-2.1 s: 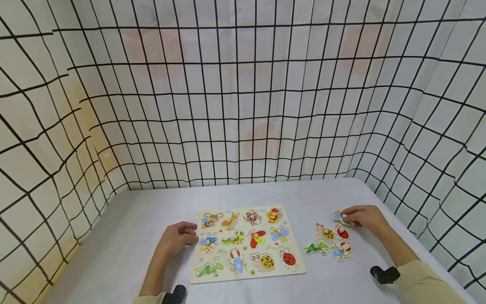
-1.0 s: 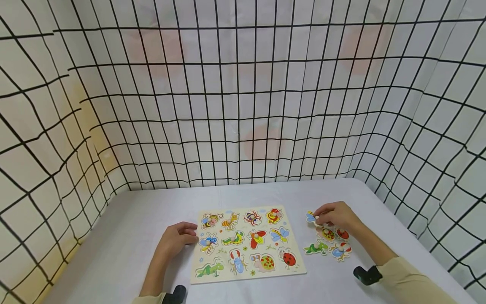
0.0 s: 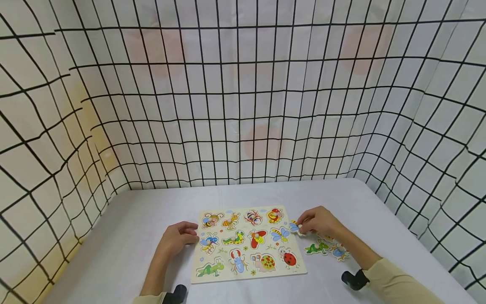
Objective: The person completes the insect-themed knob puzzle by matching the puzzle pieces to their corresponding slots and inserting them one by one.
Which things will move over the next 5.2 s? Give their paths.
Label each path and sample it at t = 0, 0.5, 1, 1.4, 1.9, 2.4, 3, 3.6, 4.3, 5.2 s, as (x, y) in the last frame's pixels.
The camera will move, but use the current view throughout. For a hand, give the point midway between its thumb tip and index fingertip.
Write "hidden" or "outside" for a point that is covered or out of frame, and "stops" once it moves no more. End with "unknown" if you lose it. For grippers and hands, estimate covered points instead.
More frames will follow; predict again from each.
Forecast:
blue dragonfly puzzle piece: (297, 228) (289, 232) (281, 234) stops
right hand: (301, 227) (293, 231) (287, 234) (285, 234) (284, 235) (284, 235) (284, 235) (295, 232) (310, 236) (317, 245)

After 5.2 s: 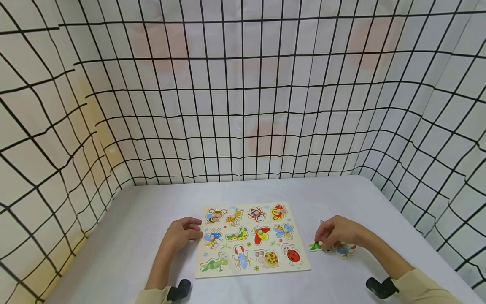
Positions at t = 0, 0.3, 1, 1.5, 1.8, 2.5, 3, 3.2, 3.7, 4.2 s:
green grasshopper puzzle piece: (320, 246) (320, 246) (318, 246) (306, 241) (293, 238) (272, 241) (257, 247) (251, 249) (237, 254) (225, 260)
right hand: (321, 243) (322, 244) (319, 244) (307, 239) (296, 236) (275, 239) (260, 244) (254, 246) (241, 252) (230, 258)

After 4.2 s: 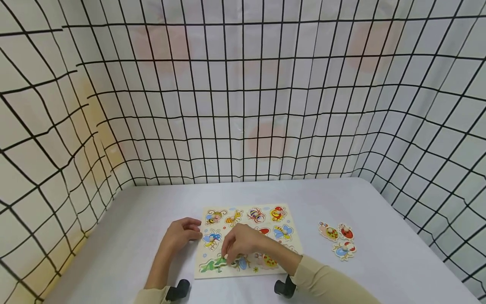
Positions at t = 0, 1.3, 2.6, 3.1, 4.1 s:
green grasshopper puzzle piece: (224, 260) (211, 267) stops
right hand: (229, 258) (216, 264) (229, 252) (244, 241) (277, 228)

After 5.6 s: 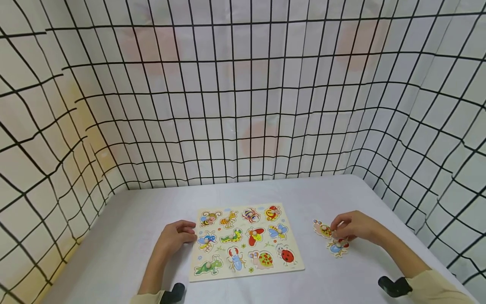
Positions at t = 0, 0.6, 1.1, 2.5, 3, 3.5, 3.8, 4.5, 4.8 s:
blue stag beetle puzzle piece: (338, 247) (337, 247) (337, 247) (326, 245) (311, 240) (292, 240) (282, 240) (261, 246) (254, 250)
right hand: (334, 232) (340, 242) (340, 245) (328, 240) (312, 236) (292, 234) (282, 235) (261, 242) (254, 246)

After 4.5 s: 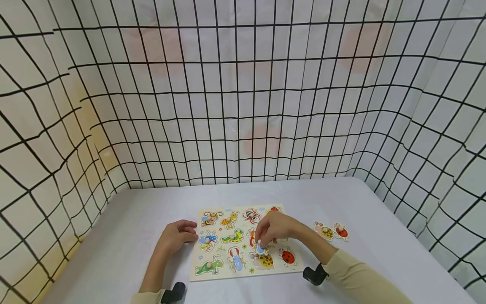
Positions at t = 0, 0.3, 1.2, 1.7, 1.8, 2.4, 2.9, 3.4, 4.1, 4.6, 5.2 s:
blue stag beetle puzzle piece: (262, 247) (254, 251) (239, 260) stops
right hand: (262, 243) (255, 247) (241, 257) (240, 258) (240, 259) (240, 259) (240, 259) (239, 257) (250, 247) (268, 237) (296, 225)

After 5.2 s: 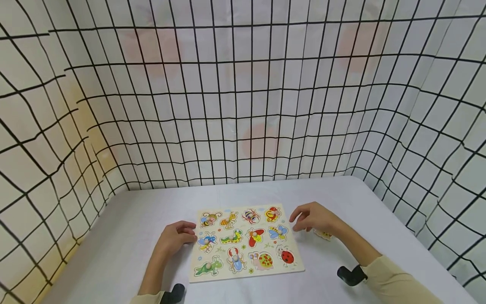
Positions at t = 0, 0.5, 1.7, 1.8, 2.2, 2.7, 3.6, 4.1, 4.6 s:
yellow spotted snail puzzle piece: (324, 235) (324, 235) (323, 229) (323, 229) (323, 230) (323, 230) (322, 230) (313, 231) (303, 234)
right hand: (295, 225) (307, 222) (325, 224) (325, 225) (325, 228) (326, 229) (325, 229) (316, 231) (305, 233)

